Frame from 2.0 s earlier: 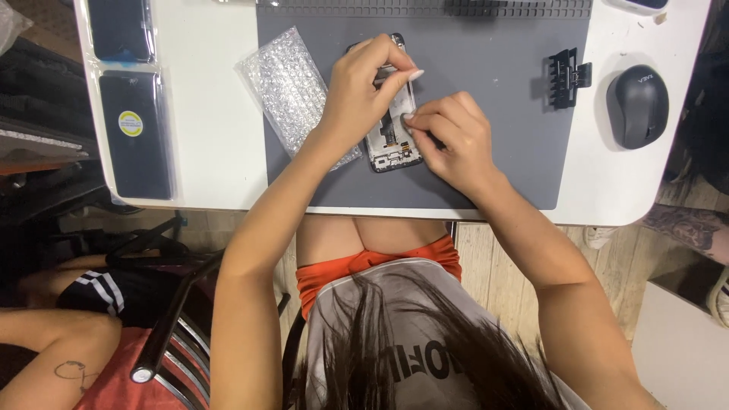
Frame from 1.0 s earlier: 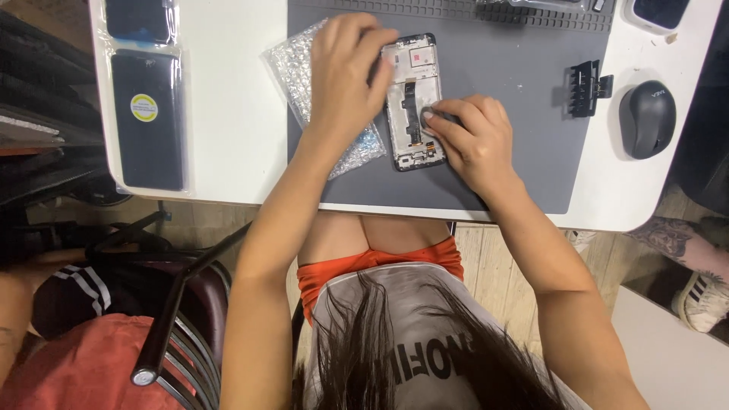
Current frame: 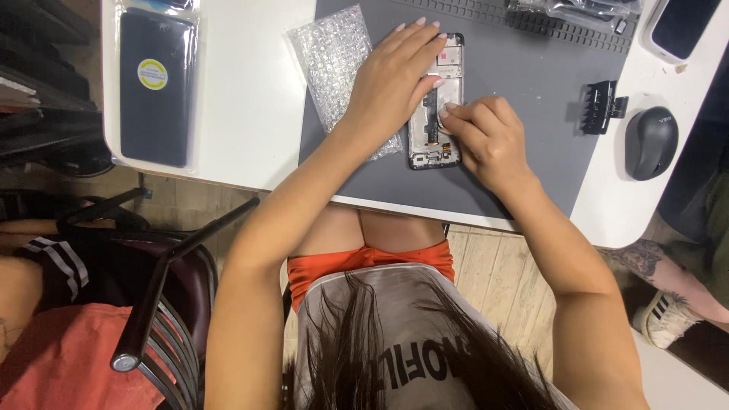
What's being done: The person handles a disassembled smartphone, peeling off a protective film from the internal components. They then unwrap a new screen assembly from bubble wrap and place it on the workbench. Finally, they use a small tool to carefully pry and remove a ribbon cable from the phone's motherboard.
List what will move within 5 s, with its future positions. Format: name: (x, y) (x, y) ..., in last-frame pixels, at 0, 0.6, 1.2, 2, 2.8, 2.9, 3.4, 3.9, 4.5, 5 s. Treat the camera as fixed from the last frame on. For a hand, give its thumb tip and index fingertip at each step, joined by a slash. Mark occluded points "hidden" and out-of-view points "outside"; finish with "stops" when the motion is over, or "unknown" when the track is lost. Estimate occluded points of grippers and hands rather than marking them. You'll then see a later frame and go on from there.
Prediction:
small dark pry tool: (444, 113) (444, 120) (444, 109) (447, 112) (465, 107) (465, 107) (466, 109) (460, 113) (451, 116) (444, 113)
left hand: (441, 77)/(443, 40) (439, 78)/(444, 40) (442, 76)/(443, 45) (442, 73)/(446, 47) (439, 76)/(450, 31) (452, 74)/(449, 44) (461, 80)/(457, 15) (443, 57)/(453, 0) (442, 63)/(449, 16) (435, 66)/(449, 41)
right hand: (452, 121)/(444, 114) (456, 123)/(446, 121) (455, 116)/(445, 112) (458, 119)/(450, 116) (477, 104)/(472, 110) (476, 105)/(473, 111) (474, 107)/(473, 110) (465, 111)/(466, 114) (454, 117)/(455, 119) (447, 118)/(443, 116)

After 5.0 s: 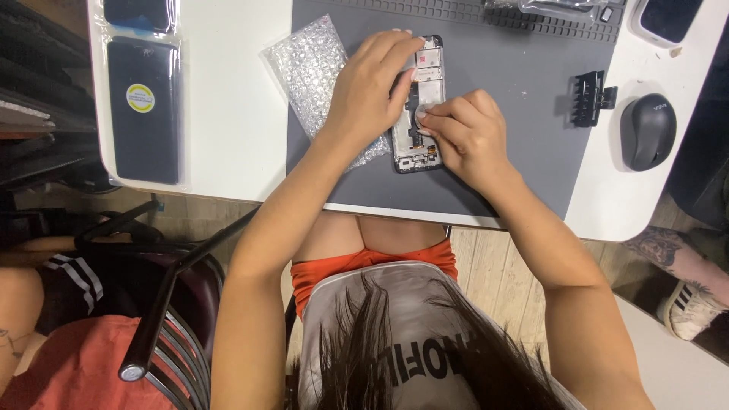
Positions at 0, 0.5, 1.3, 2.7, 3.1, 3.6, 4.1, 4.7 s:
left hand: (409, 69)/(420, 44) (406, 69)/(421, 51) (407, 68)/(418, 61) (409, 104)/(419, 72) stops

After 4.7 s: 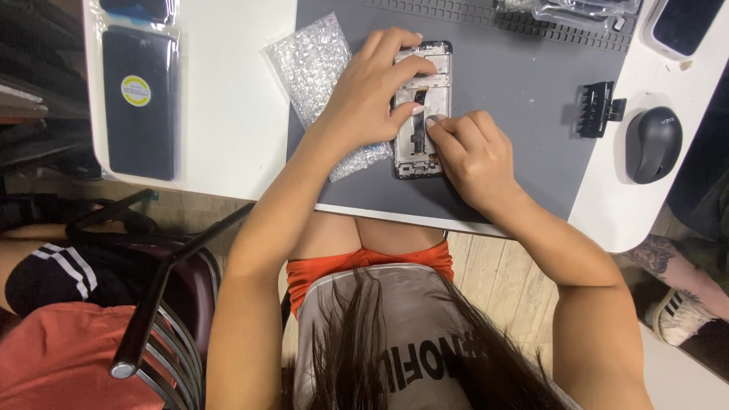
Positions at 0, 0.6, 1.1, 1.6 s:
right hand: (436, 125)/(434, 121) (448, 121)/(436, 113) (452, 128)/(438, 127) (449, 122)/(436, 120)

